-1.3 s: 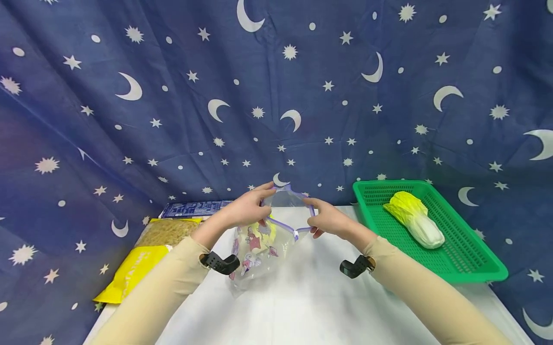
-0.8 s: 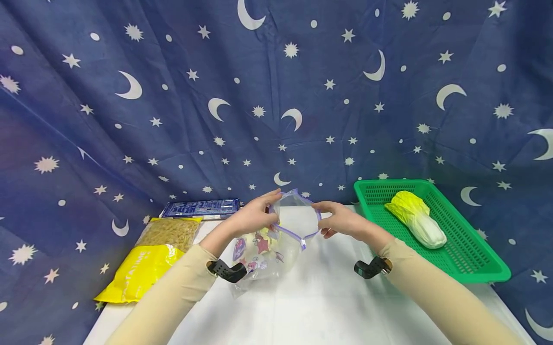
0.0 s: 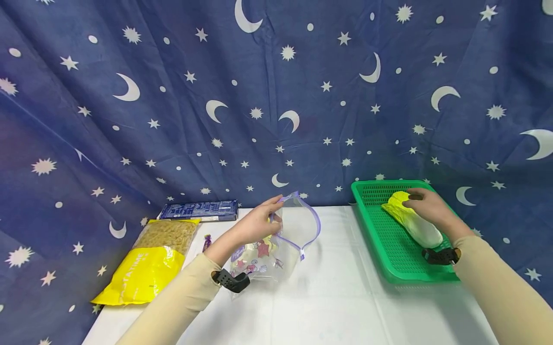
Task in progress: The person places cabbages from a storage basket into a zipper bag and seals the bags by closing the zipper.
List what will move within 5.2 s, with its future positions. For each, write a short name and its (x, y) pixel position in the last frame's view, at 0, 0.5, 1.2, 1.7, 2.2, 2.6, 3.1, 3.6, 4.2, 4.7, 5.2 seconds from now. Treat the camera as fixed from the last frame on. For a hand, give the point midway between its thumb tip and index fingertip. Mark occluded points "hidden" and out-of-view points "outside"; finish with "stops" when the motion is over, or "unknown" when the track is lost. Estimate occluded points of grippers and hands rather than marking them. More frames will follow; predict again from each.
yellow and white napa cabbage: (414, 218) (414, 219) (412, 219) (406, 223) (400, 227) (399, 228) (398, 228) (397, 229) (399, 210) (382, 198) (353, 208)
right hand: (403, 196) (417, 209) (415, 216) unknown

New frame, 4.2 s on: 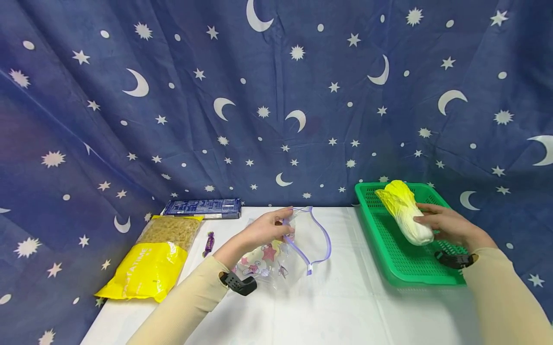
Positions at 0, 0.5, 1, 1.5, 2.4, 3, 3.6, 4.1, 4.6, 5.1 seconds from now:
yellow and white napa cabbage: (405, 212) (389, 199) (359, 208) (337, 222) (326, 237) (324, 242) (324, 244) (321, 248) (321, 257) (321, 244)
right hand: (413, 211) (399, 199) (368, 207) (348, 223) (334, 241) (331, 244) (322, 238) (321, 239) (321, 250) (327, 238)

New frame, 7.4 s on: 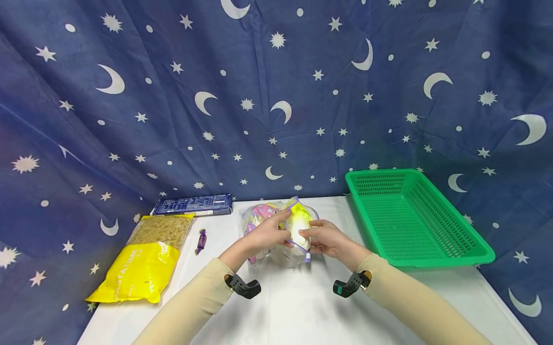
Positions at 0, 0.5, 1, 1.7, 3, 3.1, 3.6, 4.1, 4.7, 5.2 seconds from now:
clear printed zipper bag with purple seal: (277, 234) (277, 234) (278, 234) (278, 230) (273, 218) (274, 218) (278, 216) stops
yellow and white napa cabbage: (300, 226) (297, 226) (297, 227) (293, 220) (280, 200) (280, 199) (282, 198) (281, 205) (282, 206) (282, 213)
left hand: (290, 224) (286, 222) (285, 222) (277, 209) (256, 179) (255, 177) (255, 173) (255, 172) (256, 171) (259, 176)
right hand: (303, 228) (304, 226) (318, 232) (312, 213) (299, 178) (298, 176) (298, 170) (298, 170) (299, 167) (295, 173)

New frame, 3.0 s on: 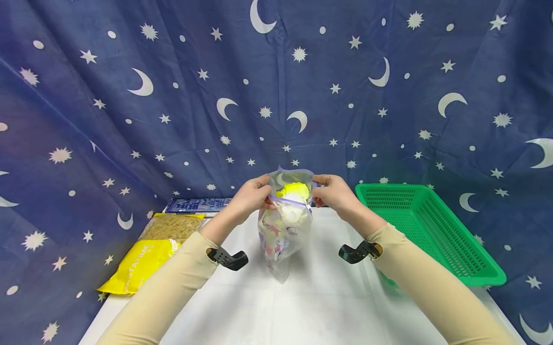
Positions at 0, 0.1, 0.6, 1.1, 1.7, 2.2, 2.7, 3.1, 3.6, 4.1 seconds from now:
yellow and white napa cabbage: (293, 205) (293, 204) (295, 204) (294, 210) (295, 211) (294, 218) (293, 218) (293, 219) stops
left hand: (270, 183) (270, 182) (270, 178) (270, 177) (272, 175) (274, 181) (273, 181) (270, 178) (257, 173) (261, 175)
right hand: (312, 185) (311, 183) (311, 177) (312, 177) (313, 174) (308, 180) (311, 189) (306, 210) (309, 213) (322, 209)

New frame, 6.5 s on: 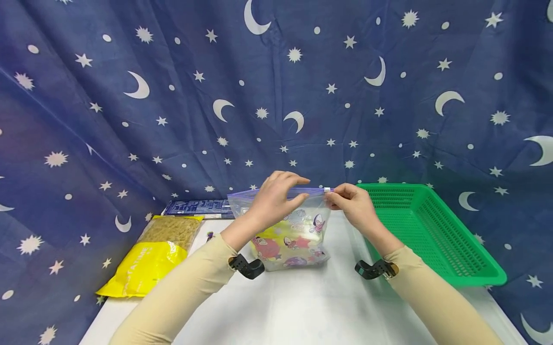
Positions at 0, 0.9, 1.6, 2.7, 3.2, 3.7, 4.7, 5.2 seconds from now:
left hand: (307, 189) (326, 193) (321, 195) (323, 194) (314, 194) (303, 195) (284, 193) (273, 193)

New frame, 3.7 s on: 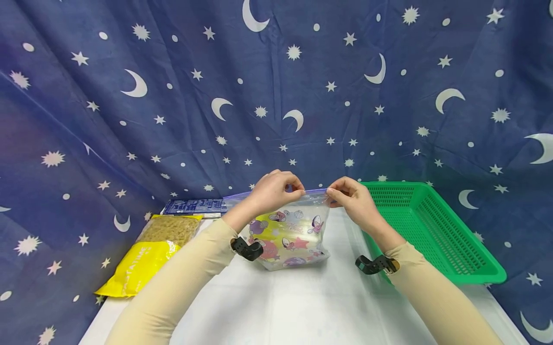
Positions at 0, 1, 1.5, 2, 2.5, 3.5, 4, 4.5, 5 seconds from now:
left hand: (302, 194) (284, 192) (273, 192) (263, 192) (251, 193) (239, 195) (239, 197) (240, 204) (240, 195)

